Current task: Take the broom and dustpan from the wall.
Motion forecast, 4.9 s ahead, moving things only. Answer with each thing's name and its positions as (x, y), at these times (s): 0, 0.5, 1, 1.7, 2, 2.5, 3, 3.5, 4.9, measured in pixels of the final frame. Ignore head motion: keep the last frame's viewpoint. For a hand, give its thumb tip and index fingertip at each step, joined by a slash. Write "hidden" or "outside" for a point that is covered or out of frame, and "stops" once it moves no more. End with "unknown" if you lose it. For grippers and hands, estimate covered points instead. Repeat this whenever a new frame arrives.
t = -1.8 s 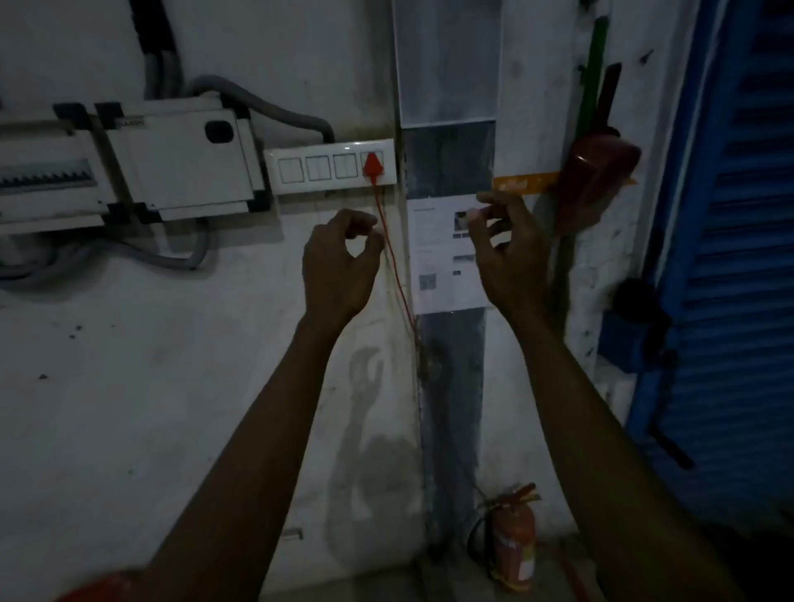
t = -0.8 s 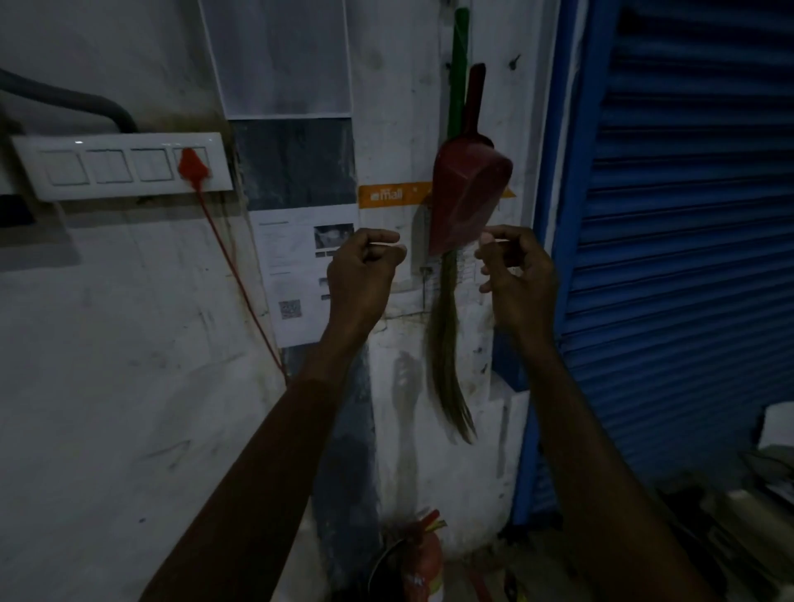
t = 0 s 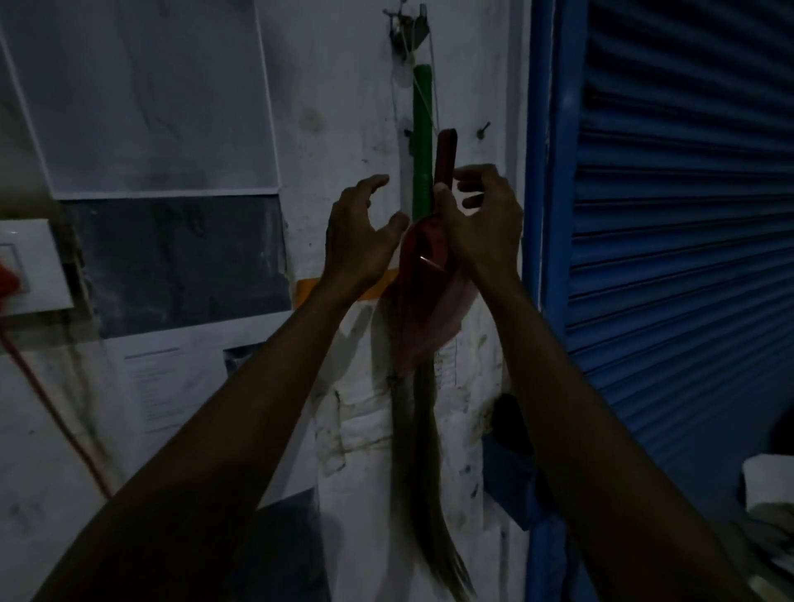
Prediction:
red plastic dustpan: (433, 279) (437, 280) (445, 197) (479, 174) (473, 138) (514, 164) (452, 265) (439, 243) (469, 270)
left hand: (404, 213)/(385, 177) (409, 171)/(391, 146) (411, 123)/(402, 111) (458, 58)/(448, 53) (455, 38)/(446, 39) (423, 46)/(423, 47) (401, 68)/(395, 71) (401, 78)/(392, 78) (419, 55)/(412, 62)
right hand: (442, 185)/(457, 177) (431, 167)/(462, 148) (470, 42)/(497, 27) (542, 10)/(555, 12) outside (494, 53)/(496, 40) (436, 108)/(442, 141) (446, 61)/(444, 97) (449, 9)/(438, 30)

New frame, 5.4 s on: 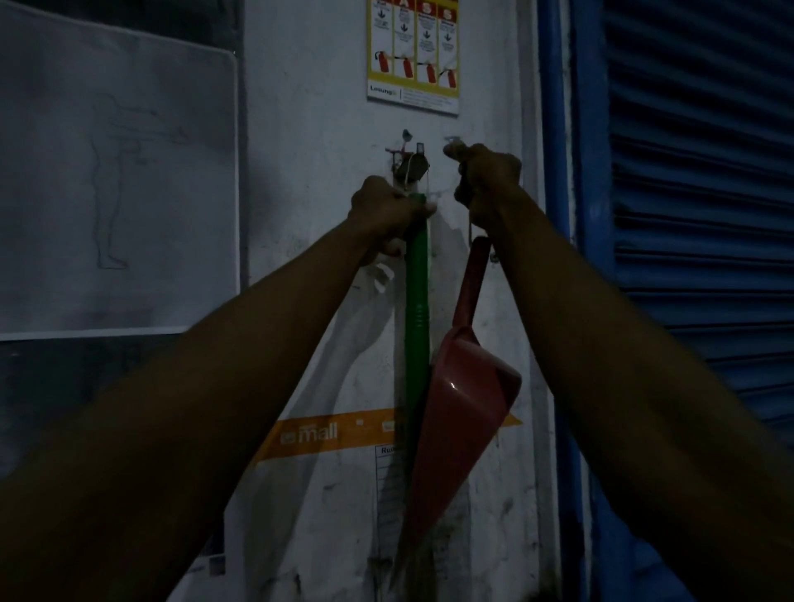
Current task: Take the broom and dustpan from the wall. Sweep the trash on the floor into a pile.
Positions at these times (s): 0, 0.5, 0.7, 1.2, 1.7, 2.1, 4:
red plastic dustpan: (462, 416) (514, 487) (541, 548) outside outside hidden hidden
grass broom with green handle: (417, 385) (445, 428) (424, 535) outside outside outside hidden
left hand: (436, 207)/(411, 210) (383, 116)/(382, 126) (386, 185)/(387, 199) (402, 538)/(422, 529) outside outside unknown
right hand: (447, 154)/(454, 160) (478, 212)/(481, 219) (493, 243)/(488, 249) (524, 519)/(513, 532) outside outside unknown

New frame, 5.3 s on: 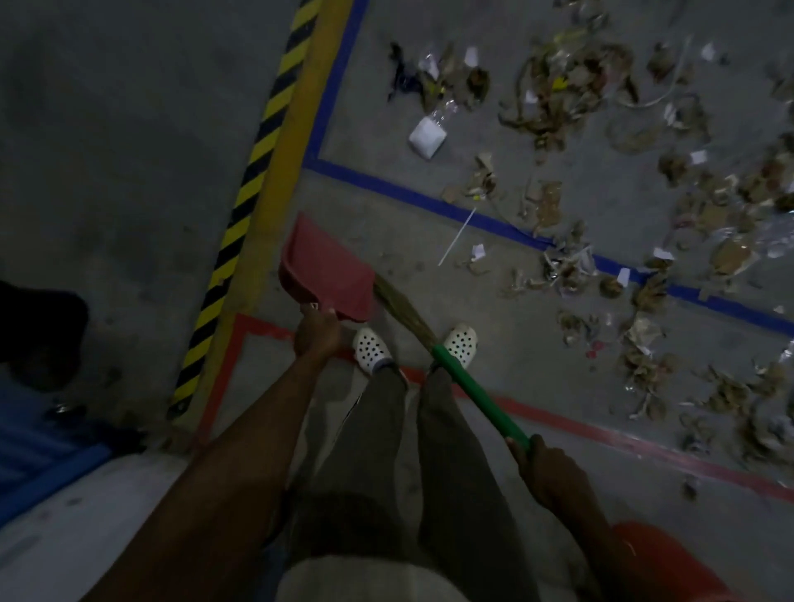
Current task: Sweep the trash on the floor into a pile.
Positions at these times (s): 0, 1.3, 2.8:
red plastic dustpan: (326, 273) (442, 220) (372, 125)
grass broom with green handle: (450, 366) (538, 269) (413, 199)
left hand: (329, 307)/(313, 309) (433, 256)/(420, 254) (363, 168)/(348, 162)
right hand: (512, 436)/(528, 453) (545, 324)/(539, 351) (447, 260)/(450, 278)

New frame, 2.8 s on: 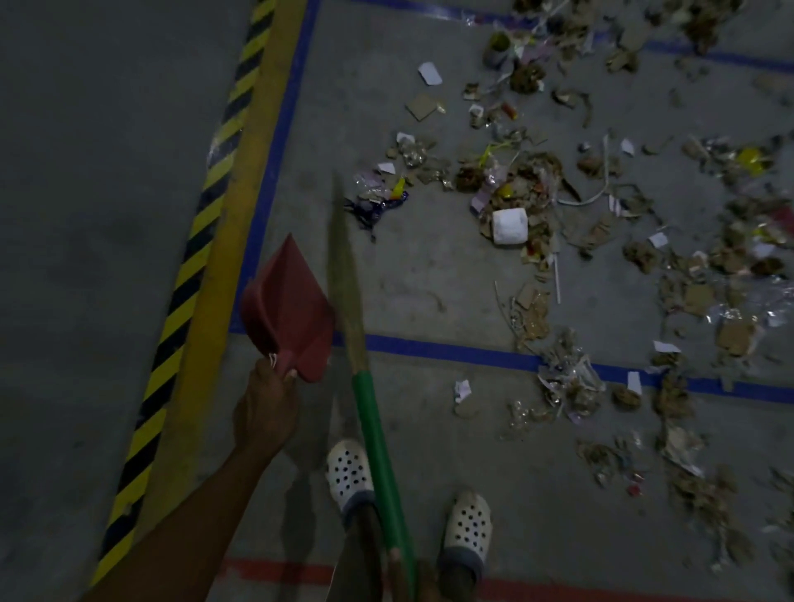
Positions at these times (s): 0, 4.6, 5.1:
red plastic dustpan: (289, 313) outside outside
grass broom with green handle: (363, 385) hidden outside
cardboard and paper scraps: (583, 223) (583, 223) outside
left hand: (285, 374)/(263, 367) outside outside

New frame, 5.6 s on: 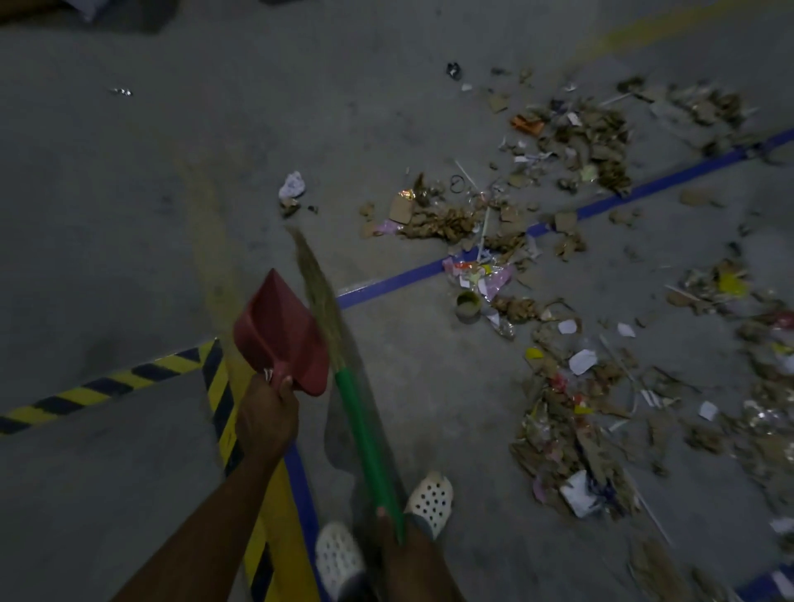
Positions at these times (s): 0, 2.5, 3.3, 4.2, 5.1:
red plastic dustpan: (282, 335) (166, 228) (237, 150) (303, 75) (284, 112)
grass broom with green handle: (347, 387) (241, 254) (278, 190) (352, 95) (326, 182)
left hand: (281, 376)/(270, 386) (157, 259)/(145, 265) (224, 179)/(215, 191) (285, 100)/(273, 110) (263, 126)/(255, 129)
right hand: (383, 487)/(400, 490) (253, 298)/(244, 328) (311, 232)/(319, 266) (337, 145)/(318, 170) (316, 181)/(315, 210)

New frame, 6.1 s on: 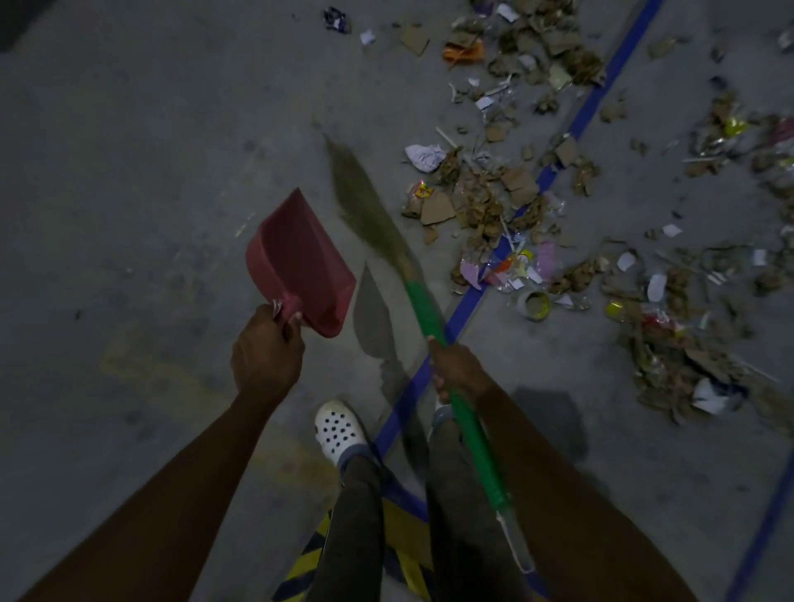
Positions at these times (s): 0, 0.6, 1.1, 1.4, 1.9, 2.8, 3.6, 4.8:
red plastic dustpan: (300, 264) (308, 226) (337, 213) (376, 159) (284, 24) outside outside outside
grass broom with green handle: (423, 304) (392, 283) (477, 293) (494, 246) (358, 4) outside outside outside
cardboard and paper scraps: (533, 211) (533, 211) (533, 211) (565, 206) (548, 175) (548, 175) (548, 175) outside
crumpled white paper: (424, 156) (424, 156) (424, 156) (508, 135) (442, 115) (442, 115) (442, 115) (480, 117)
left hand: (292, 314)/(275, 322) (289, 292)/(270, 302) (320, 253)/(302, 260) (351, 196)/(331, 204) (260, 68)/(243, 85) outside outside outside
right hand: (428, 337)/(432, 368) (382, 335)/(367, 371) (474, 326)/(468, 354) (470, 296)/(442, 339) (357, 93)/(349, 100) outside outside outside

